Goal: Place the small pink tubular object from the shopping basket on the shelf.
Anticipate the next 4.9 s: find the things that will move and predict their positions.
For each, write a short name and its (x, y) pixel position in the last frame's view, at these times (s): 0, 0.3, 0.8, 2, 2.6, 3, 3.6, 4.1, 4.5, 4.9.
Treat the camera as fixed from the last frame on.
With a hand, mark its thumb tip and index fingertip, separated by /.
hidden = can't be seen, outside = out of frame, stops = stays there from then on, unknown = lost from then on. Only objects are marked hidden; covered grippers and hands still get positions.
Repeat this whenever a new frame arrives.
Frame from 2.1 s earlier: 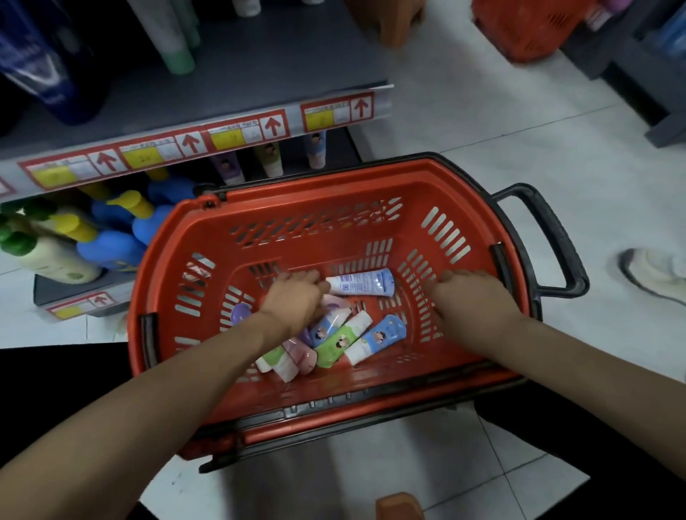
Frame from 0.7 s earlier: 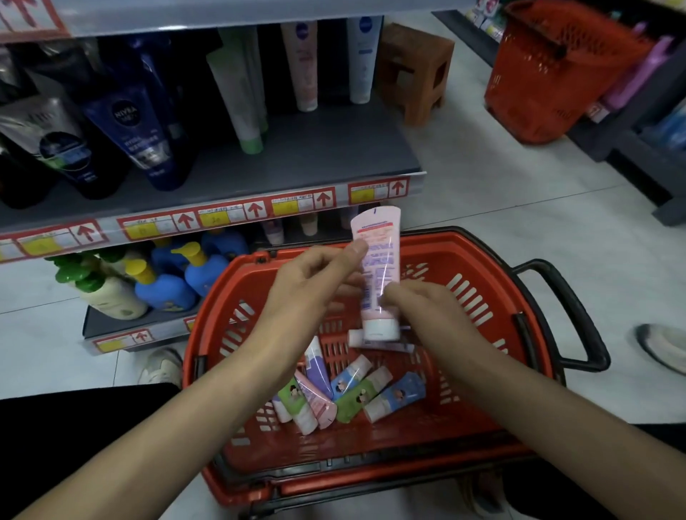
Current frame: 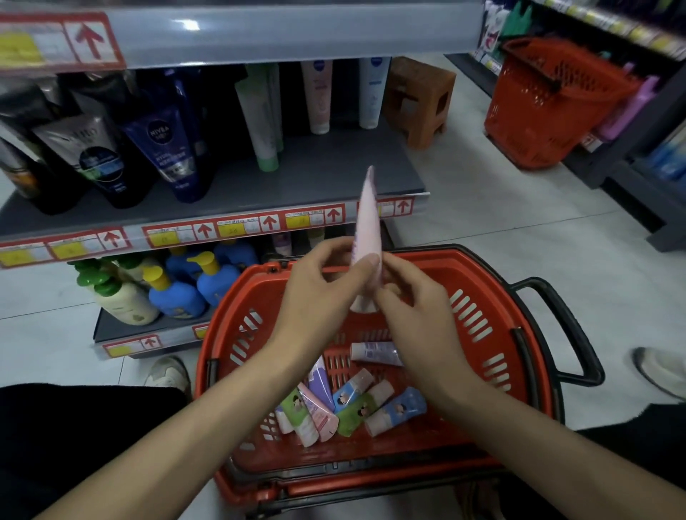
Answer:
pink Nivea tube: (367, 238) (335, 225) (333, 196) (319, 93) (321, 101) stops
pink Nivea tube: (318, 414) (318, 414) (318, 414) (318, 414) (318, 414) (318, 414) (318, 414) (319, 421) (327, 376) (337, 321)
left hand: (372, 255)/(364, 235) (356, 243)/(352, 237) (326, 221)/(332, 209) (317, 126)/(316, 114) (321, 163)/(317, 147) (307, 251)/(315, 236) (303, 389)/(313, 378) (312, 421)/(324, 406) (337, 378)/(321, 365) (327, 302)/(320, 300)
right hand: (375, 278)/(371, 247) (345, 269)/(358, 247) (337, 243)/(351, 223) (325, 124)/(328, 116) (343, 155)/(361, 140) (368, 279)/(375, 248) (406, 371)/(399, 336) (431, 380)/(421, 351) (421, 365)/(406, 336) (394, 353)/(392, 319)

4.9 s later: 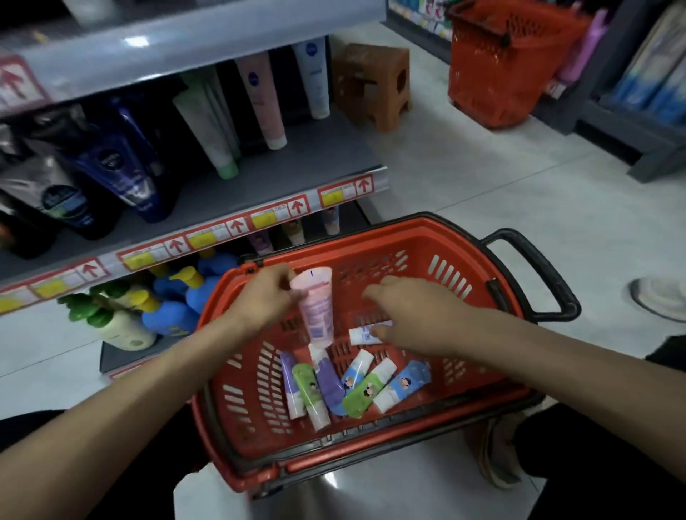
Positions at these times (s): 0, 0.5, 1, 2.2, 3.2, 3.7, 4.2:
pink Nivea tube: (316, 307) (323, 247) (328, 244) (337, 216) (275, 131) (262, 108) (265, 114)
left hand: (306, 291)/(297, 290) (283, 223)/(281, 236) (283, 210)/(292, 226) (318, 229)/(319, 214) (271, 153)/(263, 140) (266, 132)/(254, 128) (270, 145)/(254, 140)
right hand: (372, 324)/(367, 293) (320, 284)/(343, 248) (318, 265)/(323, 240) (341, 235)/(326, 223) (283, 160)/(276, 136) (282, 140)/(274, 125) (277, 153)/(279, 126)

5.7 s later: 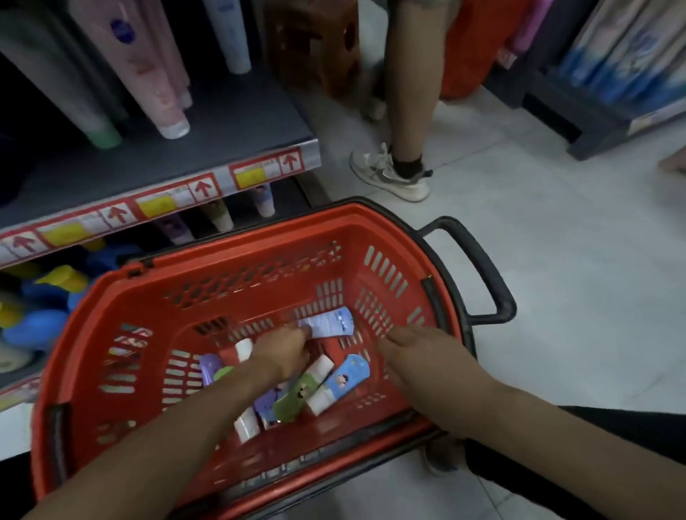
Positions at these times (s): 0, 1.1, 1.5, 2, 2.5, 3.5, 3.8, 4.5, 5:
light blue Nivea tube: (325, 324) (310, 306) (256, 247) (237, 239) (255, 186) (274, 180) (265, 137) (239, 24) (227, 17)
left hand: (309, 348)/(306, 335) (300, 346)/(291, 323) (250, 277)/(274, 260) (237, 245)/(262, 243) (247, 207)/(243, 193) (264, 224)/(248, 189) (252, 194)/(240, 153) (238, 85)/(234, 40) (225, 64)/(216, 28)
right hand: (405, 379)/(390, 358) (386, 351)/(379, 331) (273, 283)/(277, 261) (243, 277)/(244, 255) (242, 223)/(280, 203) (288, 225)/(267, 200) (286, 197)/(266, 163) (242, 80)/(261, 48) (235, 56)/(247, 34)

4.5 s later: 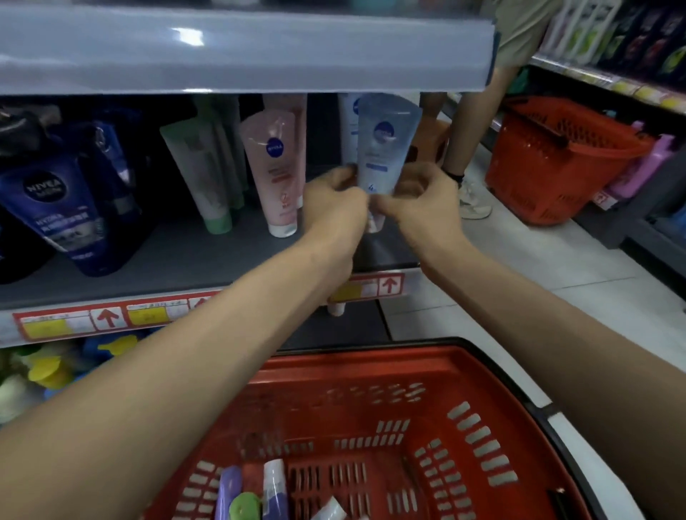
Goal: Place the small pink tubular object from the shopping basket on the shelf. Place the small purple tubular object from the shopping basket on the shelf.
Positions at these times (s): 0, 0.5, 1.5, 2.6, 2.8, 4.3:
light blue Nivea tube: (381, 155) (364, 144) (361, 175) stops
left hand: (363, 206)/(371, 168) (350, 181)/(350, 150) (351, 202)/(354, 171) (75, 477)/(125, 410) (179, 474)/(202, 439) outside
right hand: (367, 201)/(392, 176) (360, 175)/(377, 159) (379, 212)/(414, 182) outside/(410, 503) outside/(367, 493) outside

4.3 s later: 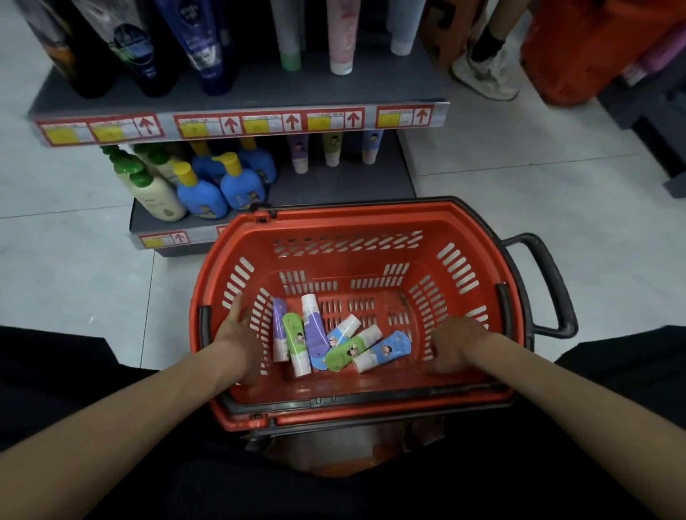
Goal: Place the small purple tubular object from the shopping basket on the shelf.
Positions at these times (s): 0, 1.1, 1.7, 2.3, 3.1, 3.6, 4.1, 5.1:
small purple tube: (314, 327) (314, 327) (311, 344) (325, 319) (371, 221) (353, 215) (363, 220) (315, 181)
left hand: (259, 370)/(261, 338) (284, 325)/(292, 317) (263, 341)/(265, 335) (288, 298)/(295, 284) (354, 229)/(370, 234) (354, 244)/(346, 216) (359, 244)/(348, 216) (301, 191)/(310, 192)
right hand: (422, 368)/(442, 348) (350, 354)/(361, 341) (303, 347)/(313, 342) (320, 320)/(335, 313) (381, 205)/(373, 200) (363, 230)/(359, 214) (375, 238)/(365, 212) (310, 202)/(316, 176)

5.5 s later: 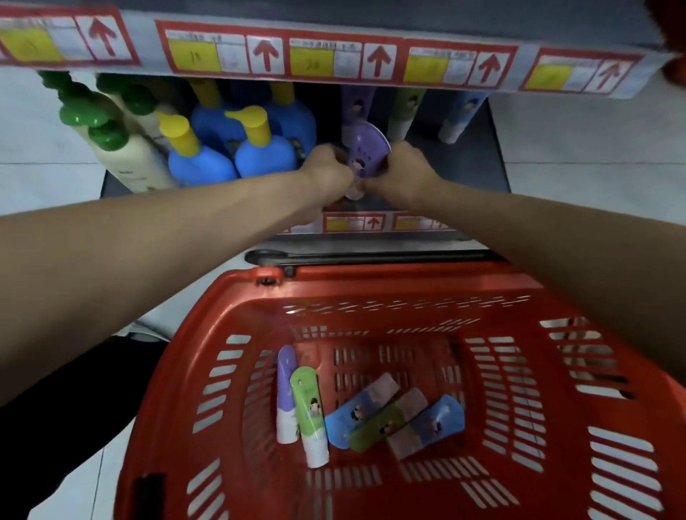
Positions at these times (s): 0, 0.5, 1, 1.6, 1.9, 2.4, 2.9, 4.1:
small purple tube: (363, 159) (359, 138) (357, 132) stops
small purple tube: (286, 393) (286, 393) (286, 393) (286, 393) (286, 393) (286, 393) (319, 401) (515, 324)
left hand: (350, 177)/(350, 167) (347, 155)/(345, 138) (348, 173)/(348, 167) (356, 319)/(395, 312) (302, 358)/(337, 348) (310, 324)/(333, 315) (342, 316)/(366, 309) (495, 349)/(515, 326)
right hand: (360, 186)/(376, 182) (351, 153)/(365, 156) (377, 174)/(397, 169) (449, 382)/(441, 378) (323, 392)/(339, 395) (276, 373)/(285, 362) (339, 391)/(327, 388) (582, 345)/(562, 322)

